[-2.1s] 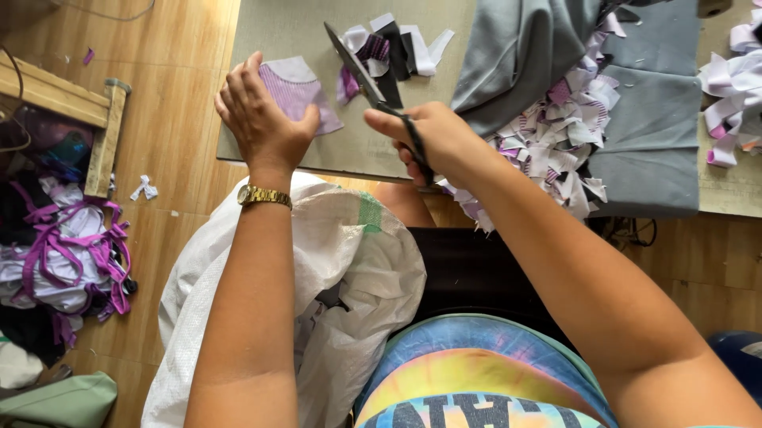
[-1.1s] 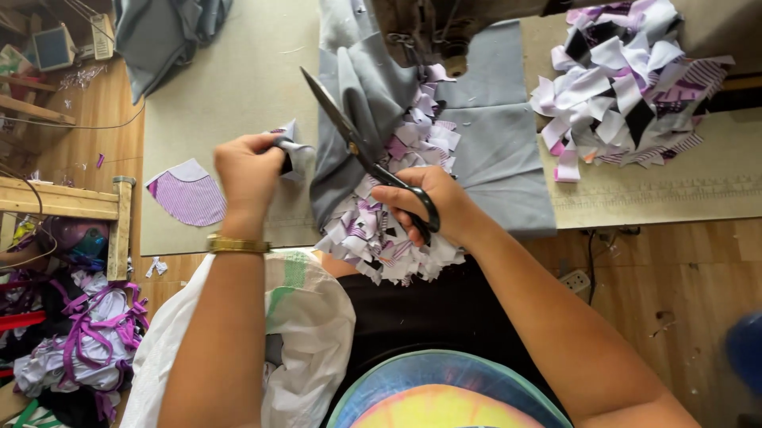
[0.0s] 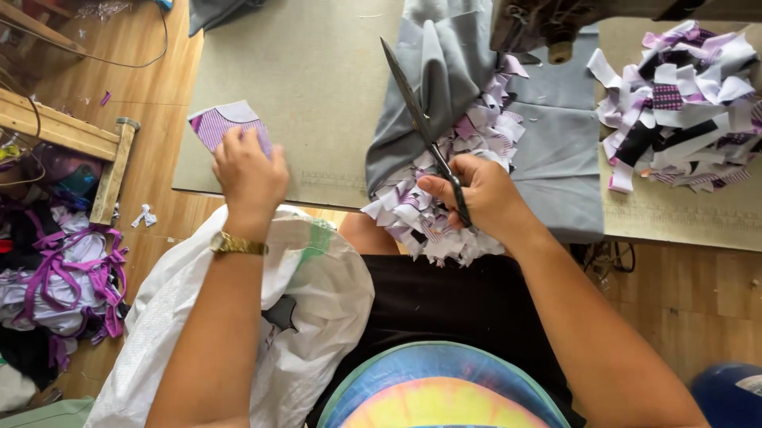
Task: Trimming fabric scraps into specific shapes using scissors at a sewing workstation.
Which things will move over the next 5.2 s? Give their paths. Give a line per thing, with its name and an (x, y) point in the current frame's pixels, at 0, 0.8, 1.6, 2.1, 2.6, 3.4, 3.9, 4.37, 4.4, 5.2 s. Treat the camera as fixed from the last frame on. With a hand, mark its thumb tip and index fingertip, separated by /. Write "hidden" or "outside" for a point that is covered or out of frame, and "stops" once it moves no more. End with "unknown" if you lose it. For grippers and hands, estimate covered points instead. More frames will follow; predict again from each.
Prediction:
black tailor's scissors: (431, 143) (387, 212) (347, 208) (321, 183) (318, 170) (342, 218) (346, 222) (341, 217) (339, 215) (312, 188)
purple striped fabric piece: (229, 128) (288, 138) (271, 138) (272, 142) (267, 144) (264, 150) (263, 154) stops
left hand: (286, 149)/(266, 127) (293, 157)/(284, 127) (296, 152)/(264, 117) (297, 159)/(272, 128) (296, 160)/(272, 128) (284, 172)/(265, 147) (284, 169)/(263, 142) (288, 174)/(262, 145) stops
right hand: (422, 183)/(441, 191) (391, 238)/(401, 261) (347, 234)/(376, 246) (313, 208)/(344, 228) (308, 186)/(339, 207) (346, 250)/(367, 270) (348, 254)/(376, 265) (344, 243)/(367, 262) (341, 241)/(365, 259) (310, 209)/(340, 226)

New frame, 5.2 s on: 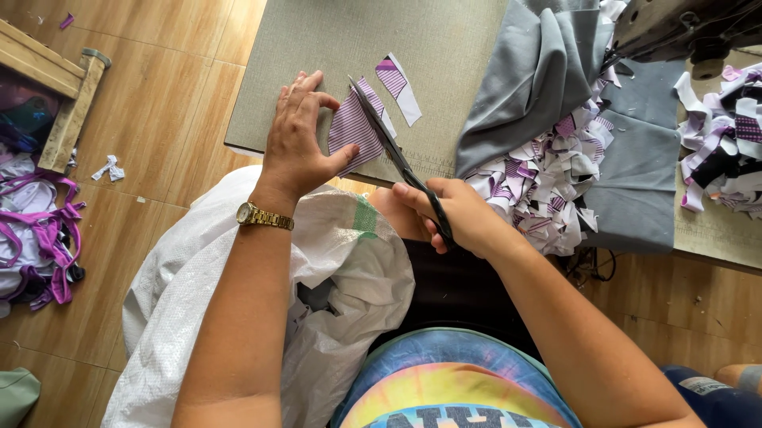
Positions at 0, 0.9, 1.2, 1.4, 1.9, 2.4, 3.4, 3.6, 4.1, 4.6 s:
black tailor's scissors: (402, 166) (426, 215) (468, 211) (434, 214) (426, 223) (414, 199) (400, 173) (405, 164) (552, 183) (586, 186)
purple striped fabric piece: (355, 126) (363, 117) (355, 115) (354, 115) (359, 112) (357, 113) (361, 121) (354, 132) (376, 124) (410, 109)
left hand: (355, 149)/(338, 111) (352, 140)/(329, 115) (341, 134)/(334, 111) (340, 134)/(337, 109) (351, 137)/(330, 111) (347, 138)/(328, 108) (346, 142)/(322, 81) (347, 142)/(323, 80) (364, 136)/(372, 75) (406, 120)/(431, 111)
right hand: (398, 188)/(427, 211) (435, 254)/(454, 270) (461, 242)/(467, 265) (446, 241)/(454, 265) (435, 254)/(448, 272) (413, 231)/(444, 246) (396, 197)/(432, 216) (400, 192)/(434, 212) (567, 208)/(555, 238) (583, 207)/(595, 228)

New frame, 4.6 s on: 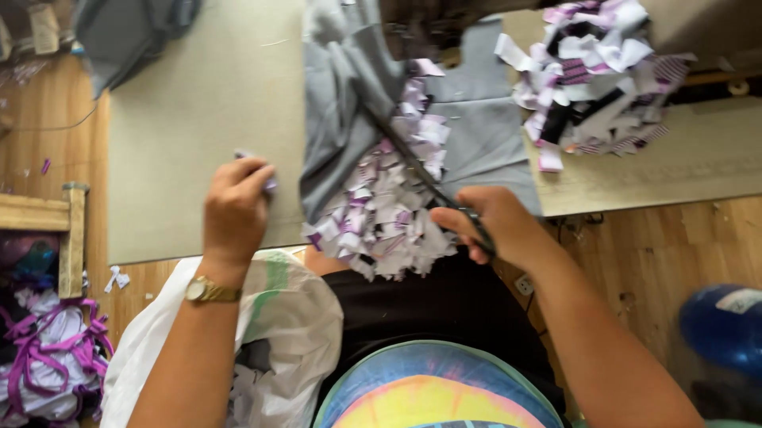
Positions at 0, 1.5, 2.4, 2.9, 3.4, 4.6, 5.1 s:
black tailor's scissors: (435, 190) (455, 157) (546, 161) hidden hidden (491, 127) (491, 133)
white woven sack: (232, 345) (164, 404) outside outside stops
black and white fabric bundle: hidden (181, 376) (181, 376) (175, 392) outside (182, 408) (182, 408)
left hand: (263, 184)/(281, 168) (147, 385)/(151, 364) outside (171, 421)/(168, 419) outside (155, 378)/(164, 370) outside
right hand: (437, 212)/(460, 227) (474, 187)/(491, 204) (534, 145)/(537, 161) unknown

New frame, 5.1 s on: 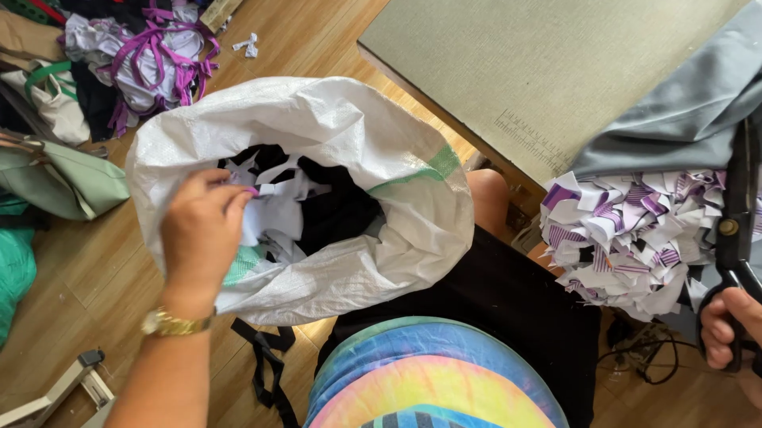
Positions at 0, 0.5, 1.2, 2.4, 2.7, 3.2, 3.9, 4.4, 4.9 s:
black tailor's scissors: (736, 244) (735, 241) hidden (332, 277) (348, 268) (361, 276) (324, 296) (329, 284) (331, 275)
white fabric piece with purple striped edge: (272, 214) (240, 242) (234, 212) (206, 274) (189, 263) (73, 200) (94, 234) (120, 246) (108, 253)
left hand: (251, 195)/(248, 190) (221, 225)/(222, 189) (214, 234)/(211, 207) (182, 270)/(199, 253) (154, 264)/(189, 241) (44, 244)/outside (127, 272)/outside (154, 309)/outside (135, 335)/outside
right hand: (727, 288)/(710, 310) (726, 286)/(708, 307) (753, 339)/(739, 346) (374, 336)/(379, 334) (377, 329)/(394, 326) (390, 343)/(385, 332) (376, 372)/(356, 357) (381, 353)/(352, 348) (372, 321)/(370, 332)

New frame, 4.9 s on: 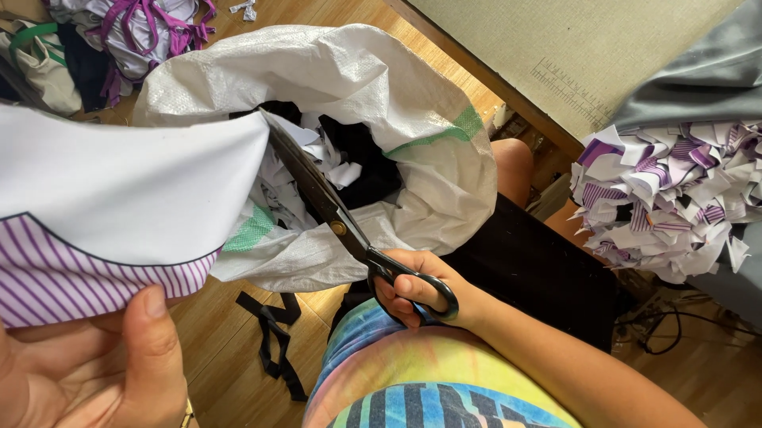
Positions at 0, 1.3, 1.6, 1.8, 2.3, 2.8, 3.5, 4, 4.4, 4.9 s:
black tailor's scissors: (352, 238) (552, 260) (619, 251) (616, 210) (624, 122) (596, 98) (595, 69) (612, 103) (581, 119) (570, 74)
white fabric piece with purple striped edge: (119, 208) outside outside outside outside outside outside outside outside outside
left hand: (151, 298)/outside outside (510, 5)/outside (538, 61)/outside (533, 63)/(537, 13) (533, 64)/(553, 15) (535, 63)/(553, 12) (536, 60)/(540, 0) (537, 63)/outside (535, 66)/(536, 7)
right hand: (400, 285)/(393, 297) (568, 314)/(560, 326) (640, 315)/(591, 317) (624, 240)/(591, 268) (626, 130)/(597, 188) (570, 118)/(566, 164) (562, 78)/(567, 133) (604, 112)/(592, 162) (564, 139)/(563, 181) (540, 102)/(549, 146)

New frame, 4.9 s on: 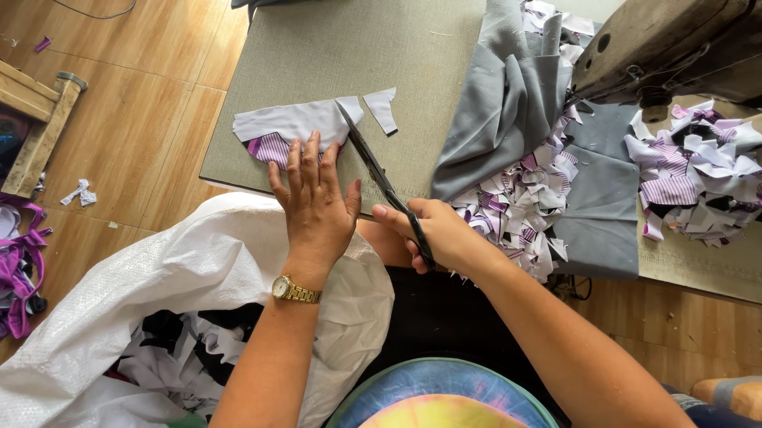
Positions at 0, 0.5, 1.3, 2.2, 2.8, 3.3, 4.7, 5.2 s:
black tailor's scissors: (385, 185) (380, 183) (440, 222) (406, 259) (414, 258) (416, 230) (413, 243) (414, 270)
white fabric piece with purple striped edge: (293, 128) (293, 128) (311, 133) (309, 152) (310, 149) (312, 146) (315, 152) (318, 149)
left hand: (359, 183)/(335, 146) (357, 183)/(336, 146) (362, 199)/(342, 153) (366, 208)/(338, 164) (366, 208)/(347, 165) (367, 211)/(364, 159) (376, 221)/(353, 180) (377, 220)/(354, 179)
right hand: (376, 216)/(403, 239) (361, 207)/(393, 235) (445, 260)/(453, 274) (423, 285)/(422, 306) (438, 282)/(424, 305) (442, 264)/(420, 281) (421, 277)/(421, 293) (427, 303)/(422, 319)

